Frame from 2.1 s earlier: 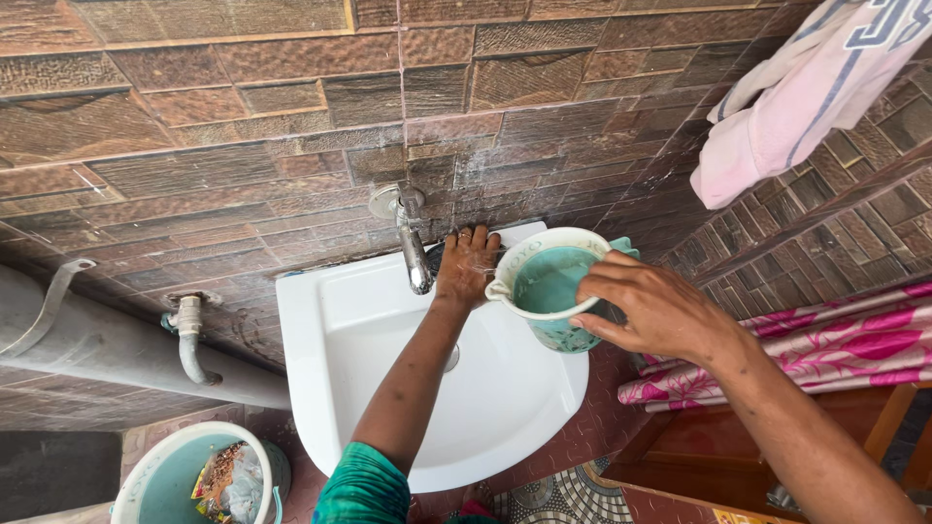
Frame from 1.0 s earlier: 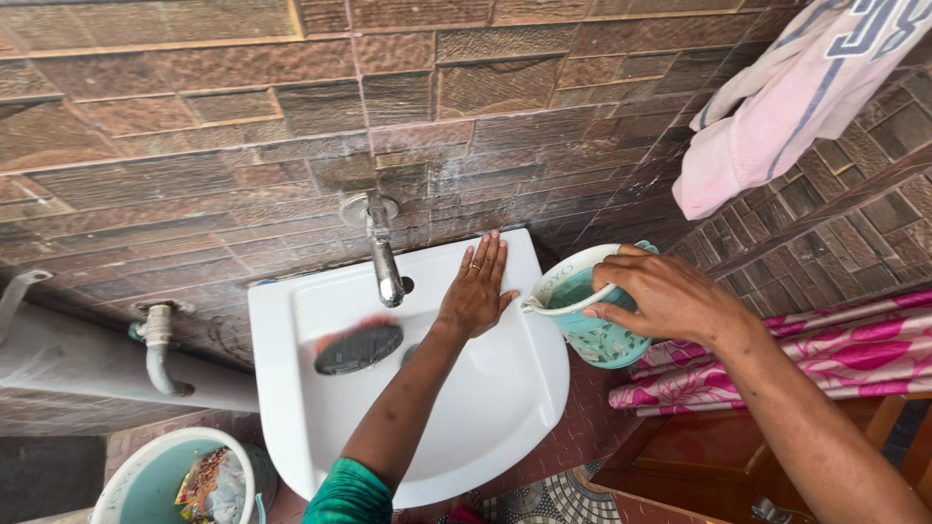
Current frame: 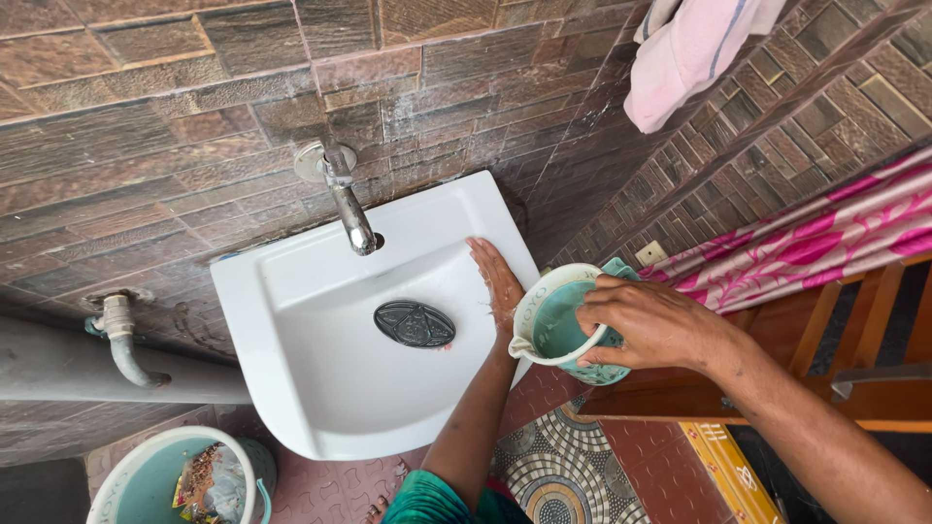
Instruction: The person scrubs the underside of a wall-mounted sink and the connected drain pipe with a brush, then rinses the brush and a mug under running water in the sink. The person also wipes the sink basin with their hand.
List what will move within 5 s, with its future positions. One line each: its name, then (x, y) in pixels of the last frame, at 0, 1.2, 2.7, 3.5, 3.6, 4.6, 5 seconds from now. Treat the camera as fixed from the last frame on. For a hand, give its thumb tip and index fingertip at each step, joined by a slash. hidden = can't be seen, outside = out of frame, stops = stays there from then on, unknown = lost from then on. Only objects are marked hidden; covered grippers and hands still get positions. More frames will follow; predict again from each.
teal plastic mug with white rim: (574, 323) (478, 398) (473, 313) (483, 312) (466, 297) (394, 330) (384, 323)
black oval scrub brush: (414, 323) (414, 323) (254, 274) (163, 281) stops
left hand: (553, 274)/(483, 240) (418, 348)/(416, 341) (304, 288)/(282, 239) (352, 224)/(371, 215) (362, 208)/(375, 204) (393, 243)/(370, 275) (357, 191)/(334, 175)
right hand: (590, 370)/(598, 340) (508, 425)/(522, 394) (495, 312)/(501, 297) (488, 307)/(481, 284) (471, 285)/(466, 258) (438, 354)/(435, 345) (420, 364)/(415, 344)

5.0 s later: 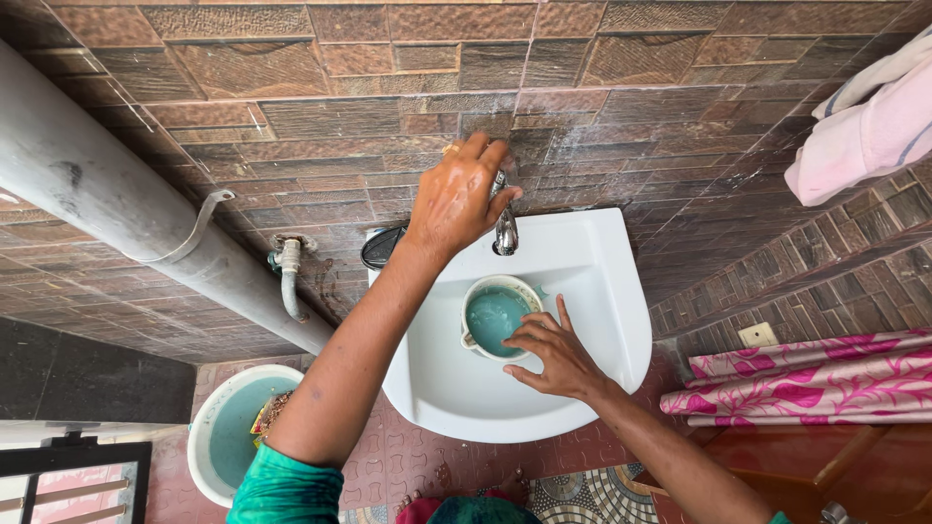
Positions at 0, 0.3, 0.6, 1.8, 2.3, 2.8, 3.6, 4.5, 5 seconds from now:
left hand: (516, 196)/(499, 177) (526, 202)/(526, 183) (523, 204)/(528, 179) (553, 166)/(530, 159) (548, 164)/(526, 162) (548, 163)/(530, 161) (548, 169)/(533, 162) (555, 173)/(546, 156) (550, 172)/(544, 157)
right hand: (509, 367)/(508, 347) (513, 284)/(508, 295) (504, 258)/(500, 271) (479, 275)/(490, 291) (484, 263)/(473, 259) (561, 283)/(590, 239) (454, 296)/(443, 304) (430, 409)/(428, 386) (519, 390)/(530, 366)

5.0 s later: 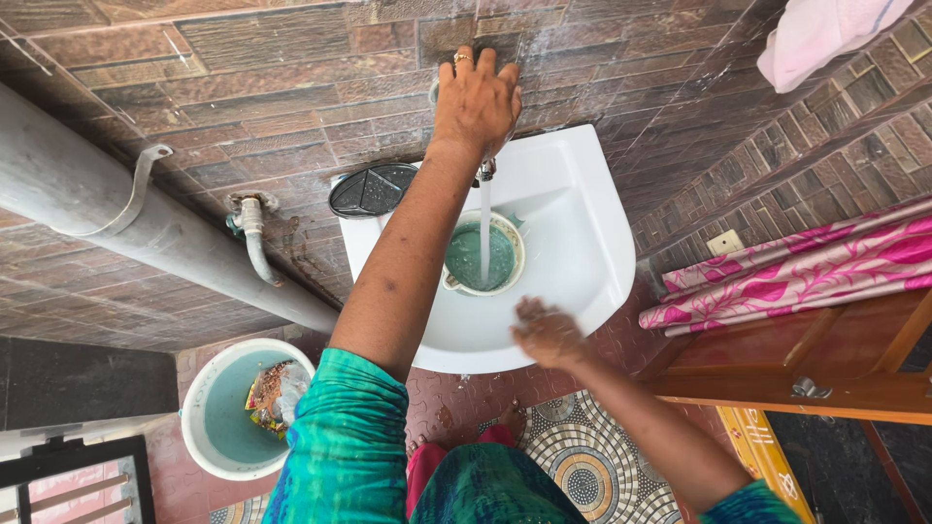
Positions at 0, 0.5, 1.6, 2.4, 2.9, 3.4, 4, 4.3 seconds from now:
left hand: (516, 89)/(507, 74) (517, 91)/(508, 82) (513, 93)/(502, 82) (512, 93)/(504, 82) (511, 94)/(503, 86) (519, 95)/(497, 112) (486, 76)/(505, 80) (426, 166)/(436, 164)
right hand: (512, 326)/(518, 302) (519, 307)/(532, 324) (489, 186)/(496, 195) (454, 201)/(465, 225) (474, 251)/(462, 234) (482, 300)/(490, 297) (489, 299)/(488, 287) (506, 311)/(506, 303)

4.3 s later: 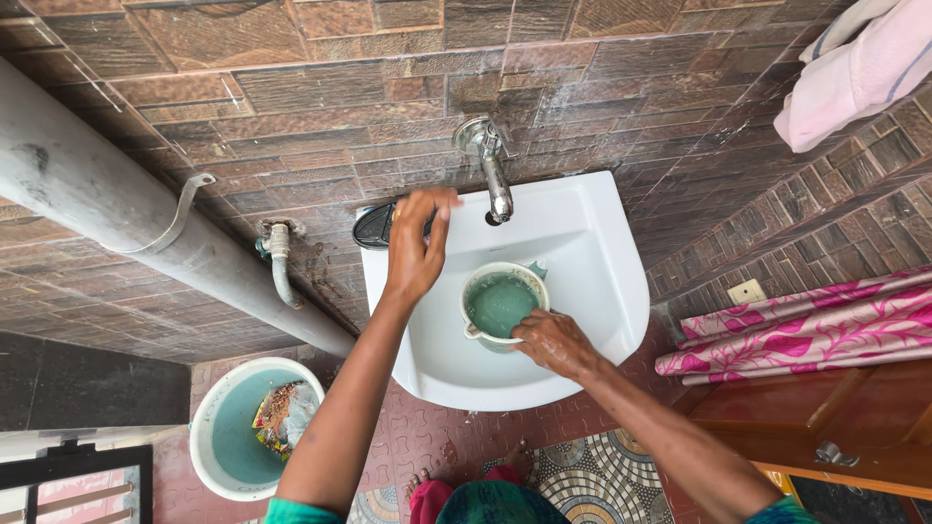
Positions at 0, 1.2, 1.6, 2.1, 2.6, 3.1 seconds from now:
teal plastic mug with white rim: (504, 304) (530, 381) (574, 414) (599, 426) (649, 431) (639, 417)
left hand: (445, 207)/(455, 206) (468, 345)/(471, 302) (501, 368)/(504, 343) (551, 369)/(542, 327) (561, 365)/(545, 359) (575, 355)/(551, 363)
right hand: (515, 349)/(516, 342) (559, 441)/(564, 422) (597, 473)/(592, 448) (609, 479)/(615, 458) (649, 468)/(651, 450) (636, 451)/(643, 436)

